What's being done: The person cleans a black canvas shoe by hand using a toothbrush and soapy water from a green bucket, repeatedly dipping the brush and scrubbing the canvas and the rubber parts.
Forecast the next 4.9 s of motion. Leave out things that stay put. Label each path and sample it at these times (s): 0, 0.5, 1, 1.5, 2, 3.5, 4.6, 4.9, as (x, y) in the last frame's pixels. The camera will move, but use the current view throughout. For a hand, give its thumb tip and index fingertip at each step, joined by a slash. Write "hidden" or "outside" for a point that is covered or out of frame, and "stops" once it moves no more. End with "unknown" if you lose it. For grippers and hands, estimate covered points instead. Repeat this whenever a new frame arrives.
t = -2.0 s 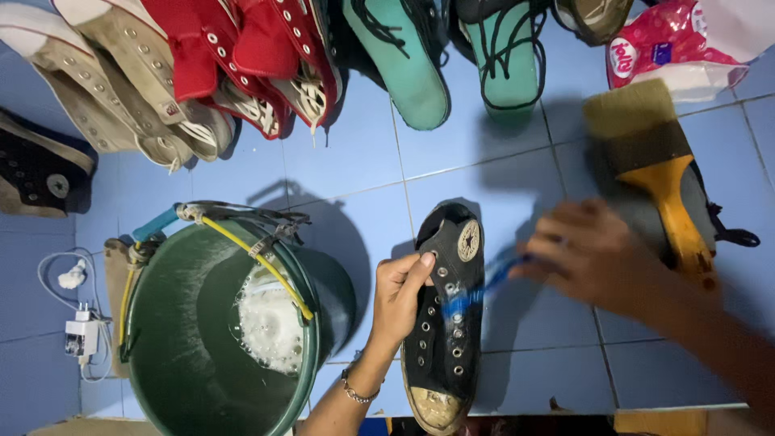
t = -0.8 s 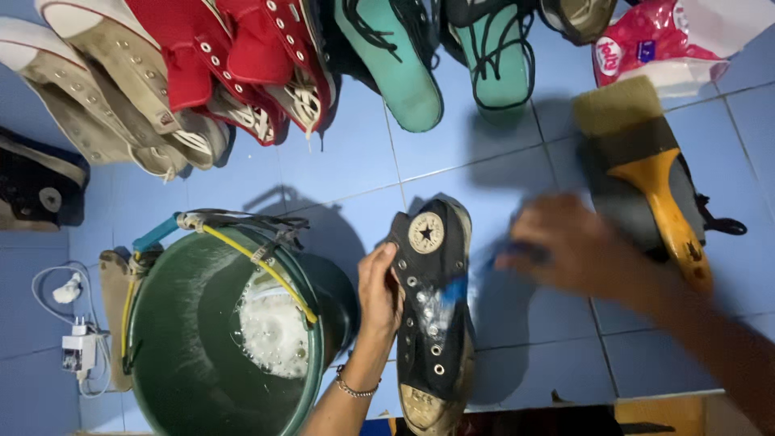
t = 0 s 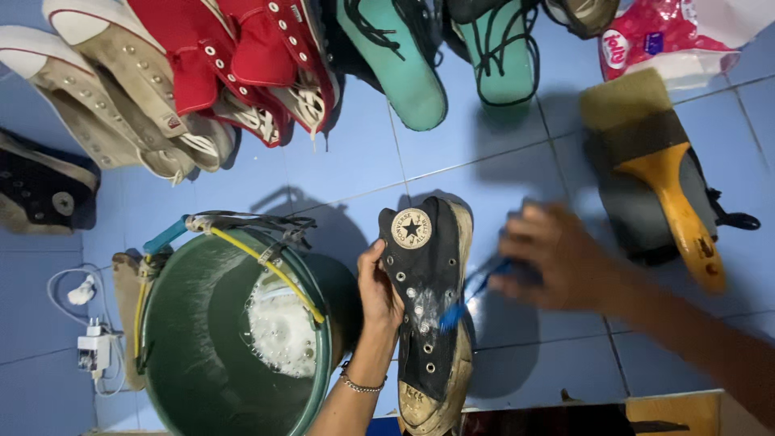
black canvas high-top shoe: (430, 315) (433, 315) (446, 318) (440, 322) (442, 316) (431, 317) (452, 316) (454, 314)
blue toothbrush: (477, 288) (474, 299) (482, 289) (483, 270) (494, 277) (467, 298) (504, 293) (497, 341)
left hand: (379, 248)/(389, 245) (385, 240)/(390, 257) (432, 263)/(442, 261) (422, 259)/(419, 301) (406, 252)/(415, 244) (382, 247)/(385, 258) (424, 257)/(432, 284) (450, 271)/(441, 283)
right hand: (492, 292)/(511, 268) (485, 303)/(499, 276) (494, 287)/(515, 257) (497, 270)/(527, 242) (504, 277)/(514, 258) (491, 294)/(510, 290) (517, 296)/(534, 278) (504, 340)/(523, 319)

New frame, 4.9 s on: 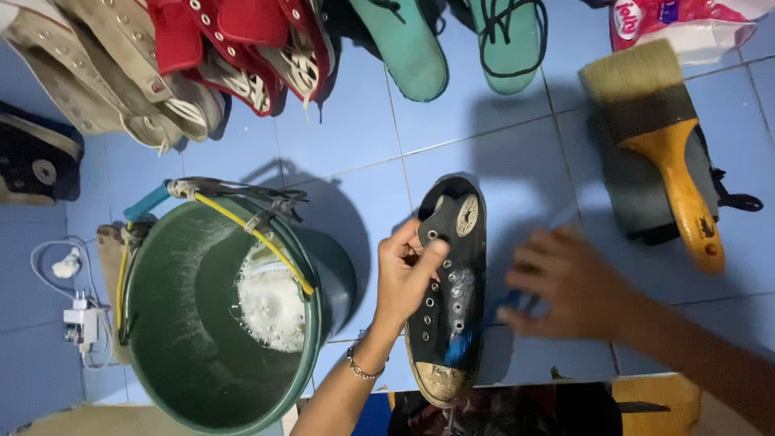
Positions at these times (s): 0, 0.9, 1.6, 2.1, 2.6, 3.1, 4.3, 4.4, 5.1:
black canvas high-top shoe: (448, 291) (438, 287) (434, 290) (434, 290) (441, 291) (426, 289) (438, 291) stops
blue toothbrush: (490, 319) (492, 303) (496, 276) (485, 280) (481, 280) (471, 273) (478, 326) (482, 303) (491, 308)
left hand: (446, 247)/(436, 260) (404, 220)/(412, 237) (400, 228)/(412, 216) (399, 227)/(412, 210) (422, 235)/(423, 259) (382, 226)/(380, 241) (413, 233)/(414, 256) (412, 237)/(416, 252) (408, 238)/(412, 263)
right hand: (498, 318)/(518, 298) (509, 299)/(526, 280) (516, 271)/(539, 247) (498, 273)/(534, 265) (491, 279)/(526, 264) (491, 273)/(512, 261) (487, 328)/(509, 308) (498, 301)/(511, 282) (501, 303)/(522, 285)

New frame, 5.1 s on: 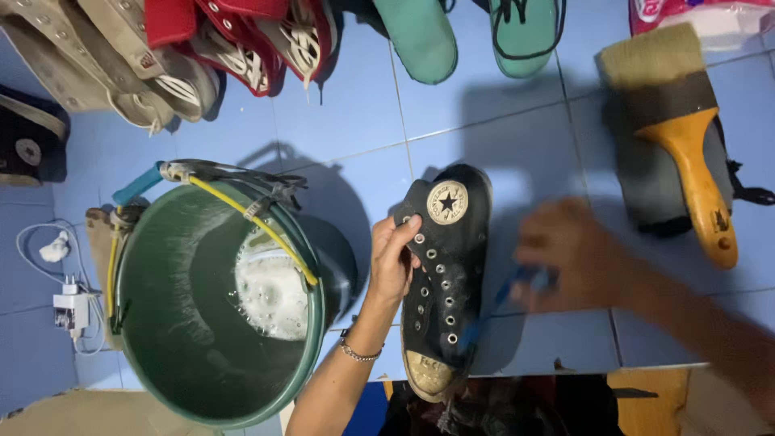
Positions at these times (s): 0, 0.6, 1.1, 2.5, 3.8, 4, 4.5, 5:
black canvas high-top shoe: (444, 282) (458, 278) (454, 283) (459, 270) stops
blue toothbrush: (501, 298) (491, 308) (464, 327) (503, 359) (525, 355) (490, 349) (528, 355) (523, 354)
left hand: (418, 225)/(421, 250) (449, 225)/(442, 252) (448, 229)/(437, 257) (471, 259)/(452, 223) (467, 258)/(451, 242) (467, 257)/(450, 246) (468, 259)/(450, 238) (468, 257)/(454, 238)
right hand: (513, 293)/(535, 275) (506, 306)/(535, 289) (473, 318)/(514, 301) (578, 398)/(535, 357) (609, 387)/(558, 356) (585, 351)/(510, 352) (635, 364)/(562, 355) (630, 352)/(549, 354)

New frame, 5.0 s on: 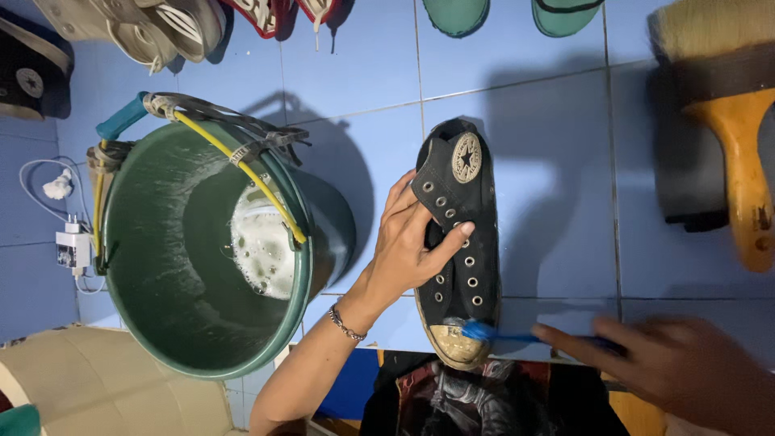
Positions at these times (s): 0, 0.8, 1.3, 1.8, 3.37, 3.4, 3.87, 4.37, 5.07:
black canvas high-top shoe: (458, 245) (455, 251) (444, 253) (438, 255) (409, 291) stops
blue toothbrush: (516, 337) (502, 329) (507, 248) (488, 211) (224, 207) (195, 222) hidden hidden (267, 272)
left hand: (469, 229)/(457, 208) (453, 223)/(440, 240) (437, 214)/(417, 238) (425, 212)/(412, 240) (252, 368)/(228, 373) (252, 368)/(228, 373) (177, 395)/(200, 347) (188, 376)/(210, 349) (185, 371)/(214, 354)
right hand: (630, 345)/(544, 339) (554, 342)/(541, 321) (558, 252)/(546, 231) (548, 206)/(540, 196) (308, 234)/(274, 202) (270, 243)/(241, 216) (246, 276)/(233, 275) (281, 197)/(284, 194) (302, 253)/(275, 262)

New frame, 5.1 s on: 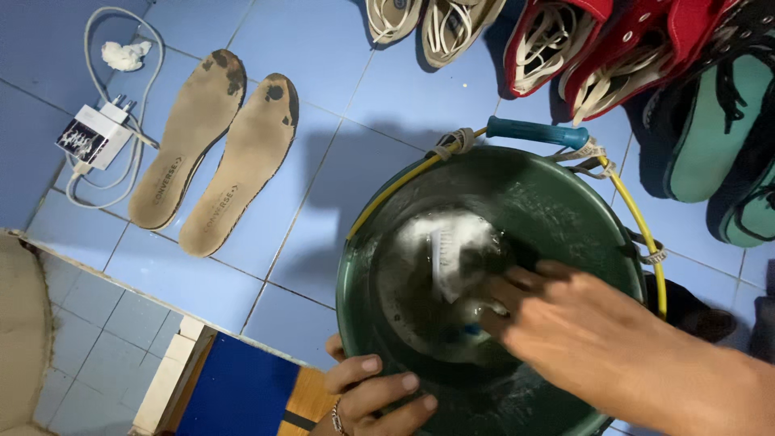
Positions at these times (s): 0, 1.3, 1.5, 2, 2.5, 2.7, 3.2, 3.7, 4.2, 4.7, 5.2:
black canvas high-top shoe: (693, 317) (693, 317) (693, 317) (693, 317) (730, 422) (721, 428) (748, 427) (720, 409) (693, 399) (691, 401) (697, 408)
blue toothbrush: (475, 328) hidden hidden (522, 299) (716, 295) (747, 321) (720, 355) (684, 337) (683, 351) (689, 331) (684, 330)
green bucket with yellow handle: (489, 300) (491, 301) (489, 298) (481, 295) (469, 288) stops
left hand: (406, 429)/(436, 415) outside/(431, 409) outside/(433, 411) outside/(396, 406) outside/(678, 423) (732, 389)/(725, 357) outside/(745, 363) (739, 334)/(692, 354) (707, 318)/(671, 342) (709, 314)/(699, 333) (714, 329)/(682, 361)
right hand: (549, 335)/(506, 327) (555, 218)/(544, 235) (555, 322)/(555, 330) (612, 334)/(580, 307) outside/(753, 350) outside/(773, 362) (763, 397)/(753, 376) (746, 367)/(738, 356) (740, 383)/(732, 369) (726, 376)/(732, 359) (748, 366)/(743, 345)

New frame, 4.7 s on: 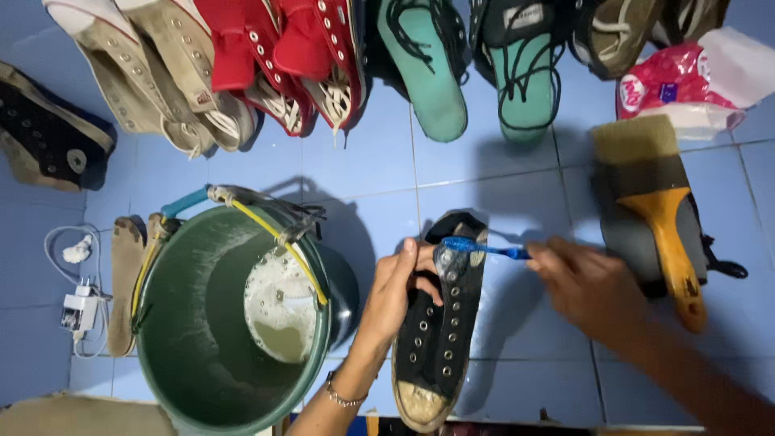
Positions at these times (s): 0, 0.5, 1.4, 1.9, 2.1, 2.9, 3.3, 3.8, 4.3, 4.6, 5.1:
blue toothbrush: (487, 249) (487, 250) (493, 263) (496, 249) (492, 259) (463, 284) (454, 283) (463, 277) (477, 252) (475, 263) (466, 300)
left hand: (411, 247)/(456, 256) (426, 255)/(438, 289) (428, 250)/(417, 286) (420, 259)/(417, 290) (413, 254)/(426, 278) (409, 266)/(410, 294) (418, 283)/(415, 310) (416, 290)/(433, 275) (428, 292)/(422, 311) (419, 282)/(426, 302) (409, 274)/(434, 289)
right hand: (535, 273)/(532, 255) (559, 253)/(537, 238) (523, 246)/(550, 265) (572, 257)/(537, 238) (563, 263)/(528, 248) (505, 313)/(510, 303) (492, 325)/(497, 317) (498, 321)/(506, 317) (514, 296)/(524, 288) (511, 310)/(512, 293) (500, 338)/(504, 326)

